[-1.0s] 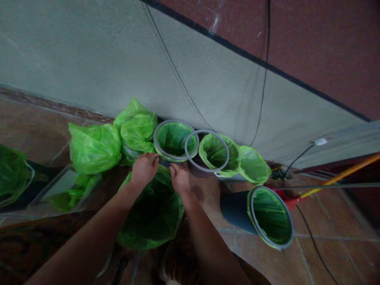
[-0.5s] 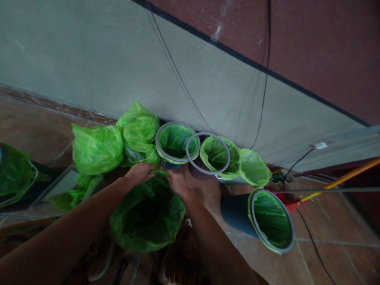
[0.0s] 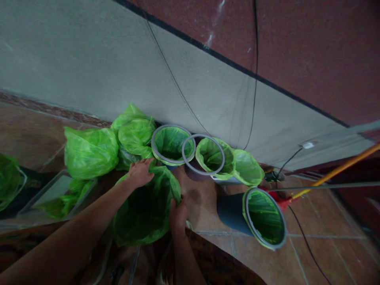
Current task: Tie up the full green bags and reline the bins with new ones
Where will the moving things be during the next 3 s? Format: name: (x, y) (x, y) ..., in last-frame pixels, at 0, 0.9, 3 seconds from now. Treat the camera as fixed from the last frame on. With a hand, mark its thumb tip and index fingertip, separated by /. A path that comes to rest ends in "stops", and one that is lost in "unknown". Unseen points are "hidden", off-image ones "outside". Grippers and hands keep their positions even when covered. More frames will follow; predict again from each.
gray bin rim ring: (203, 154) (203, 154) (146, 201)
left hand: (152, 173)/(153, 158) (145, 176)/(150, 177) (118, 189)/(113, 197)
right hand: (177, 199)/(182, 195) (170, 183)/(175, 175) (177, 213)/(179, 213)

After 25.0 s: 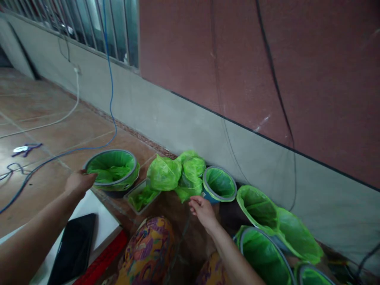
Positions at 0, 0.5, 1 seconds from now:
dark blue round bin: (113, 177) (110, 173) (119, 157)
filled green trash bag: (111, 170) (110, 169) (119, 156)
gray bin rim ring: (110, 167) (109, 167) (119, 154)
right hand: (191, 202)/(190, 200) (126, 185)/(127, 184) (144, 168)/(143, 173)

